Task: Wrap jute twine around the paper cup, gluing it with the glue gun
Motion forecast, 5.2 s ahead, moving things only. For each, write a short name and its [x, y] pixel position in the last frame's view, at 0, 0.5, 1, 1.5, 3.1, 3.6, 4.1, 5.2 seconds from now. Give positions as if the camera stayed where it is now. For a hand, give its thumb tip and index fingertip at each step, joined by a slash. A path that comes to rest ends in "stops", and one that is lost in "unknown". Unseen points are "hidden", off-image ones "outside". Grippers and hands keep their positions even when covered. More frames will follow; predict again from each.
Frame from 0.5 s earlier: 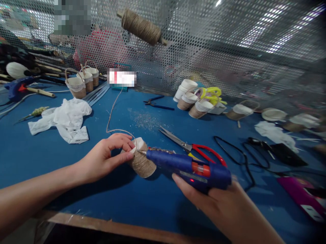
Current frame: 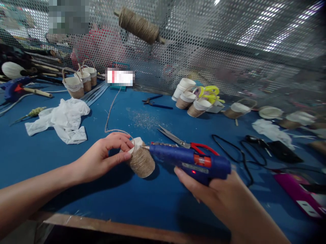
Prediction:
blue hot glue gun: [195, 163] [192, 157] [194, 166] [191, 172] hidden hidden hidden [195, 162]
right hand: [176, 170]/[190, 184] [178, 167]/[187, 180] [176, 171]/[192, 192] [174, 176]/[177, 188] unknown

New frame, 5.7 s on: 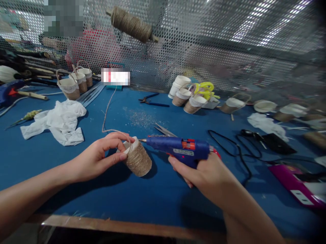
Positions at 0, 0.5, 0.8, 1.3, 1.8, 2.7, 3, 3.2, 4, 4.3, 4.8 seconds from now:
twine-wrapped paper cup: [138, 159] [137, 158] [136, 158] [136, 161] [138, 164] [140, 172] [142, 174] [142, 175] [139, 171] [136, 170] [132, 168]
blue hot glue gun: [182, 149] [177, 117] [159, 110] [162, 118] stops
jute twine strand: [103, 129] [103, 129] [103, 129] [102, 128] [123, 115] [130, 119] [129, 118] [129, 118] [132, 116] [127, 119] [127, 119]
left hand: [125, 153]/[123, 159] [126, 152]/[123, 158] [125, 150]/[121, 157] [126, 153]/[122, 159] [126, 154]/[123, 158] [126, 161]/[122, 166] [124, 162]/[123, 168] [123, 162]/[122, 169] [124, 161]/[129, 159] [133, 168]/[131, 163] [134, 162]/[133, 163]
right hand: [168, 157]/[189, 178] [169, 122]/[172, 128] [161, 115]/[163, 115] [117, 133]/[120, 134] [145, 137]/[149, 137] [148, 142]/[150, 144] [147, 142]/[148, 145] [147, 145]/[151, 148] [151, 146]/[159, 149] [146, 151]/[150, 155] [146, 150]/[150, 155]

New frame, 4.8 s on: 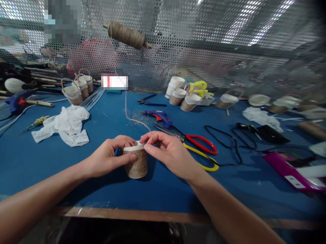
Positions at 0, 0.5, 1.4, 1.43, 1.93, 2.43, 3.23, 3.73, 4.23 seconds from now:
twine-wrapped paper cup: [135, 161] [137, 163] [137, 161] [137, 160] [135, 157] [133, 155] stops
blue hot glue gun: [160, 117] [160, 117] [160, 117] [160, 117] [161, 117] [160, 109] [179, 145] [178, 150] [179, 150]
jute twine strand: [128, 119] [126, 120] [124, 122] [123, 122] [120, 122] stops
left hand: [136, 157]/[135, 157] [136, 156]/[135, 157] [136, 155]/[135, 155] [136, 155]/[135, 155] [130, 151]/[128, 151] [128, 146]/[125, 149] [129, 144]/[127, 147] stops
right hand: [146, 145]/[150, 149] [144, 146]/[150, 149] [144, 151]/[148, 157] [143, 151]/[148, 157] [165, 114]/[166, 115] [160, 112]/[160, 111] [163, 155]/[170, 162] [164, 160]/[165, 169] [165, 159]/[174, 168]

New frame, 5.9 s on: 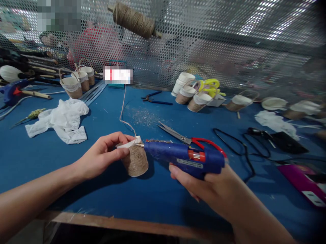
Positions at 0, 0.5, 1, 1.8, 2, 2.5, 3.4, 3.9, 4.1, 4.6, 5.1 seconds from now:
blue hot glue gun: [189, 158] [191, 157] [198, 153] [189, 150] [189, 150] [187, 148] [191, 156] [187, 161] [191, 156] [189, 150] [185, 147]
right hand: [172, 168]/[177, 178] [172, 167]/[180, 176] [176, 162]/[185, 169] [171, 160]/[184, 168] [171, 159]/[184, 167] [171, 157]/[181, 164] [174, 166]/[185, 177] [171, 170]/[174, 180] [173, 165]/[182, 177] [171, 159]/[182, 170] [170, 158]/[180, 167]

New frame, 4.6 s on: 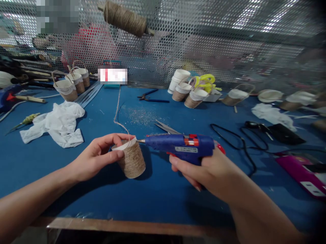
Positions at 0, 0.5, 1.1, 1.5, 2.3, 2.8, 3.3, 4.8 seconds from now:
twine-wrapped paper cup: [131, 159] [132, 159] [131, 159] [131, 160] [128, 157] [128, 161] [130, 167] [137, 180]
blue hot glue gun: [185, 147] [181, 144] [178, 143] [187, 123] [159, 111] [162, 114] stops
jute twine strand: [115, 121] [115, 121] [115, 121] [115, 121] [115, 121] [111, 117] [131, 105] [129, 107]
left hand: [125, 151]/[122, 156] [125, 150]/[123, 154] [124, 151]/[122, 155] [123, 151]/[122, 155] [123, 150]/[118, 151] [123, 153]/[119, 154] [122, 154]/[121, 157] [116, 166]/[117, 170]
right hand: [168, 157]/[179, 168] [166, 157]/[177, 165] [165, 155]/[175, 164] [175, 136]/[176, 136] [161, 111]/[162, 109] [121, 131]/[123, 134] [148, 135]/[151, 138] [146, 143]/[154, 149]

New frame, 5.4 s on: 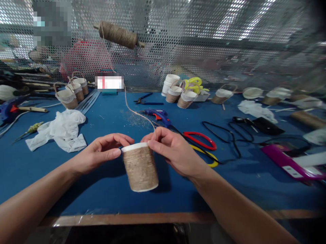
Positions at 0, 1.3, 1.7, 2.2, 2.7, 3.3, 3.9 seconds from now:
twine-wrapped paper cup: [140, 167] [138, 164] [135, 163] [133, 160] [131, 148] stops
blue hot glue gun: [159, 116] [159, 116] [157, 115] [169, 107] [178, 141] [174, 148] [174, 152]
jute twine strand: [129, 109] [115, 118] stops
left hand: [123, 150]/[129, 147] [134, 155]/[131, 158] [130, 155]/[127, 157] [128, 151]/[125, 152] [124, 143]/[122, 145] [125, 142]/[125, 145] [126, 141]/[126, 145]
right hand: [146, 141]/[155, 143] [153, 129]/[152, 131] [162, 116]/[163, 115] [165, 119]/[165, 117] [163, 150]/[166, 157] [160, 159]/[161, 165] [162, 164]/[156, 167]

